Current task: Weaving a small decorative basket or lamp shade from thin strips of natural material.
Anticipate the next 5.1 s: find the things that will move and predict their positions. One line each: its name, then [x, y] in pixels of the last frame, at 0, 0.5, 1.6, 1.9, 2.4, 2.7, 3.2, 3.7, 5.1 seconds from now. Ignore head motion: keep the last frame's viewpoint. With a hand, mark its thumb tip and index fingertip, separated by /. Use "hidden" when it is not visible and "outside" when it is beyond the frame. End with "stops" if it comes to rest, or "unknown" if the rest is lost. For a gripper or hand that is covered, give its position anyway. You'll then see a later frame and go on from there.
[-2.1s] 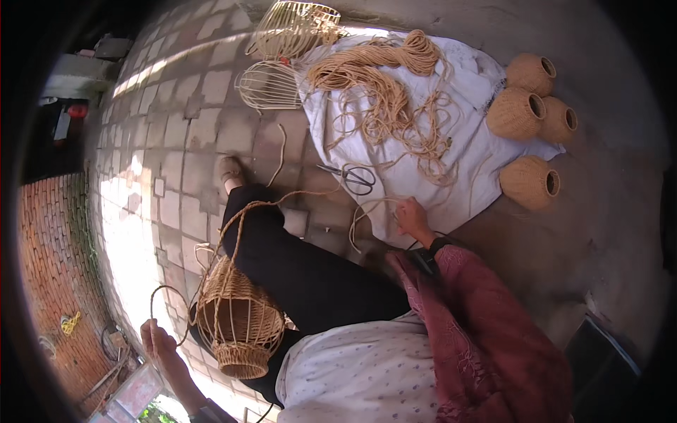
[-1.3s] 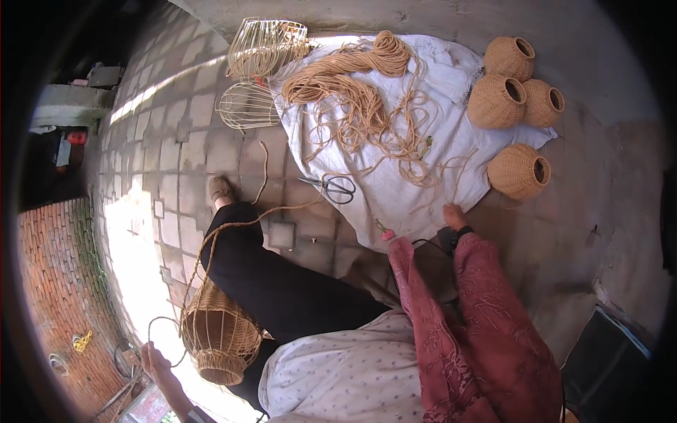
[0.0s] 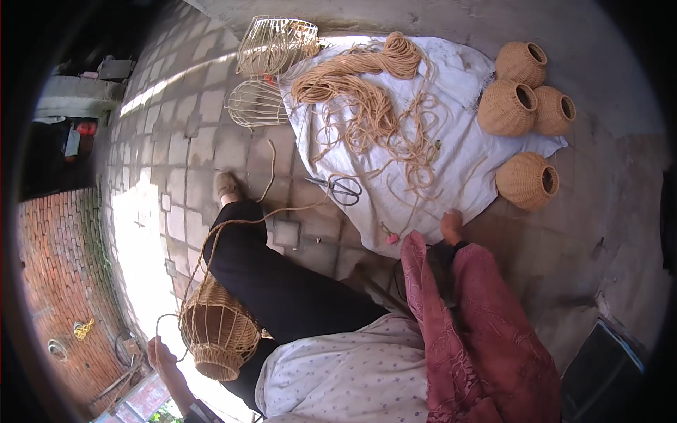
partly woven basket: [218, 327] [218, 327] [218, 327] [218, 327] [218, 327] [218, 327] [218, 327] [221, 327] [235, 295]
long tan weaving cord: [273, 213] [279, 209] [274, 212] [226, 222] [171, 338] [132, 325] [193, 299] [187, 362] [204, 307]
left hand: [155, 339]/[161, 346] [160, 330]/[166, 337] [162, 319]/[168, 321] [173, 323]/[177, 323] [170, 346]/[171, 342] [137, 364]/[138, 362] [154, 366]/[161, 364] [178, 372]/[185, 361] [228, 344]/[222, 346]
right hand: [440, 218]/[441, 213] [416, 212]/[421, 196] [399, 232]/[400, 229] [393, 164]/[391, 160] [172, 349]/[155, 326] [134, 274]/[157, 267] [437, 3]/[448, 2] [194, 363]/[197, 359] [197, 294]/[207, 296]

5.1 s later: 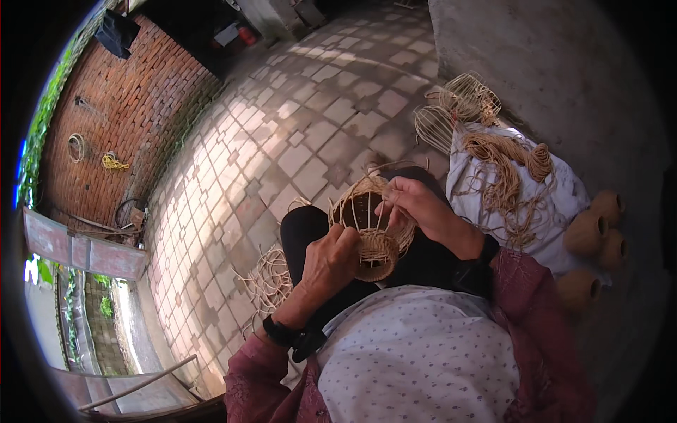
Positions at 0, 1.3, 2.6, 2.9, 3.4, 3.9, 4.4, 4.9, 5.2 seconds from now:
partly woven basket: [370, 225] [357, 239] [374, 245] [369, 238] [379, 239] [382, 234] stops
long tan weaving cord: [379, 201] [421, 277] [387, 207] [345, 195] [366, 218] [374, 240] [339, 229] [366, 216] [364, 218]
left hand: [355, 249]/[354, 244] [381, 260]/[405, 229] [369, 210]/[380, 200] [329, 193]/[330, 176] [350, 224]/[360, 196] [337, 217]/[339, 202] [328, 231]/[320, 215] [347, 239]/[353, 217] [343, 228]/[348, 202]
right hand: [390, 186]/[387, 196] [407, 251]/[409, 254] [393, 211]/[395, 205] [359, 201]/[355, 204] [380, 217]/[378, 211] [386, 251]/[385, 238] [351, 227]/[347, 220] [376, 221]/[378, 221] [378, 220]/[377, 216]

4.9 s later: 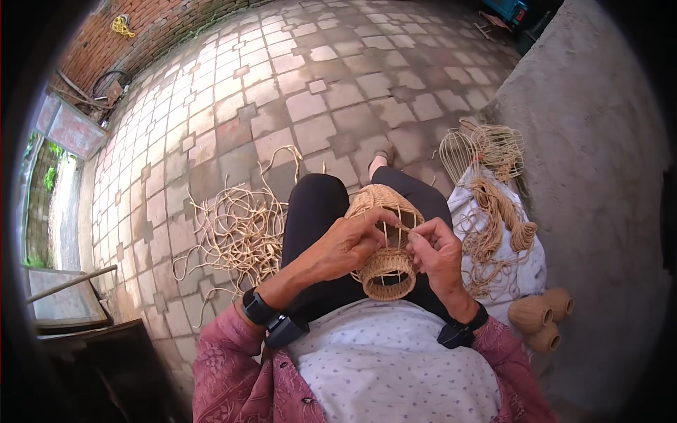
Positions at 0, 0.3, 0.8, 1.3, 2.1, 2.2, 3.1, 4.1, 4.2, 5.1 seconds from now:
long tan weaving cord: [403, 228] [400, 229] [387, 235] [373, 242] [377, 245] [377, 241] [394, 232] [387, 163] [389, 169] [427, 216]
left hand: [374, 243]/[391, 223] [372, 228]/[392, 204] [368, 236]/[382, 220] [359, 247]/[357, 234] [373, 254]/[371, 239] [371, 254]/[368, 239] [374, 249]/[383, 236] [381, 244]/[391, 237] [381, 245]/[391, 238] [391, 253]/[389, 244]
right hand: [409, 237]/[410, 238] [411, 237]/[415, 234] [402, 242]/[407, 232] [391, 246]/[387, 237] [392, 255]/[396, 251] [392, 253]/[397, 249] [404, 236]/[403, 229] [436, 202]/[435, 207] [437, 204]/[437, 209] [416, 253]/[420, 245]

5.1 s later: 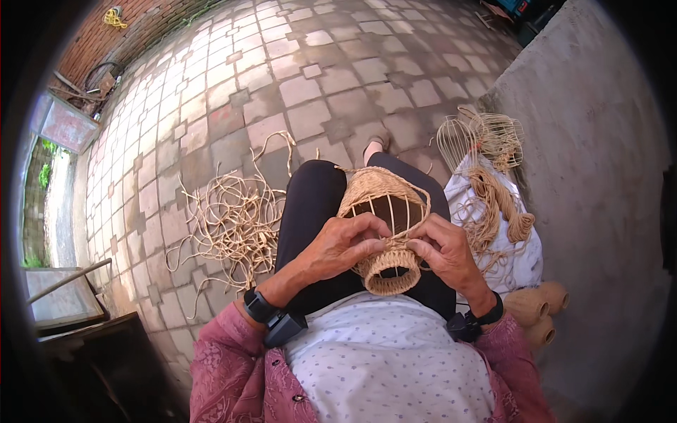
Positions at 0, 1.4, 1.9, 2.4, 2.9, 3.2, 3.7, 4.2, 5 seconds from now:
long tan weaving cord: [423, 206] [341, 214] [449, 206] [444, 175] [377, 193] [422, 218] [436, 210] [437, 247] [383, 234]
left hand: [385, 245]/[383, 235] [383, 241]/[387, 237] [361, 219]/[369, 207] [394, 233]/[396, 227] [376, 234]/[390, 224] [388, 226]/[396, 223] [375, 219]/[374, 227] [353, 227]/[357, 234] [371, 246]/[374, 251]
right hand: [411, 246]/[415, 237] [397, 250]/[403, 251] [431, 224]/[432, 230] [432, 193]/[429, 191] [410, 219]/[417, 207] [453, 232]/[451, 223] [438, 269]/[441, 251] [457, 266]/[453, 279] [392, 215]/[408, 222]

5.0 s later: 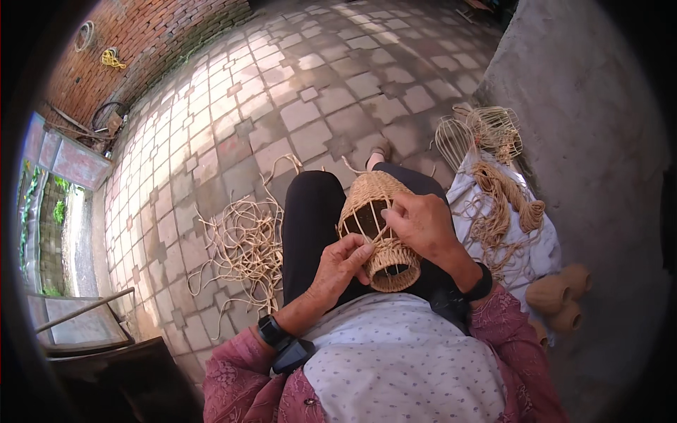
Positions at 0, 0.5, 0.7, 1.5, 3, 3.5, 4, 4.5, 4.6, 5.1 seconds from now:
long tan weaving cord: [381, 233] [408, 210] [416, 175] [334, 210] [431, 195] [364, 190] [408, 217] [434, 180] [431, 182] [392, 209]
left hand: [370, 245]/[374, 250] [381, 231]/[378, 227] [378, 242]/[374, 238] [365, 248]/[364, 239] [391, 239]/[389, 236] [387, 241]/[380, 233] [379, 239]/[374, 229] [398, 233]/[393, 228] [399, 240]/[392, 232] [381, 243]/[372, 231]
right hand: [387, 214]/[403, 219] [427, 196]/[425, 194] [397, 196]/[393, 192] [379, 236]/[373, 218] [402, 213]/[402, 211] [388, 200]/[387, 194] [430, 233]/[426, 236] [404, 200]/[404, 196] [399, 208]/[401, 206] [408, 216]/[404, 205]

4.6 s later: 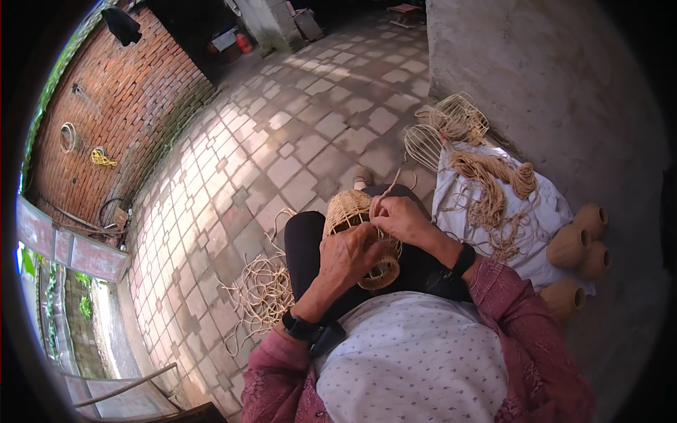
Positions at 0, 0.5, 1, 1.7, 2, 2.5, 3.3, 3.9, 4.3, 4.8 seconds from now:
long tan weaving cord: [390, 186] [363, 220] [391, 226] [368, 186] [366, 188] [360, 197] [365, 195] [359, 199] [287, 186] [385, 199]
left hand: [378, 244]/[370, 240] [364, 252]/[355, 245] [365, 243]/[362, 250] [355, 248]/[350, 254] [358, 246]/[354, 256] [353, 254]/[354, 256] [345, 258]/[353, 253] [349, 213]/[342, 211] [192, 232]/[179, 230] [375, 239]/[372, 234]
right hand: [374, 219]/[376, 217] [377, 222]/[373, 214] [402, 227]/[396, 243] [355, 214]/[356, 216] [354, 229]/[358, 224] [370, 230]/[370, 218] [379, 227]/[383, 230] [376, 236]/[382, 236] [409, 223]/[413, 226] [402, 206]/[404, 205]

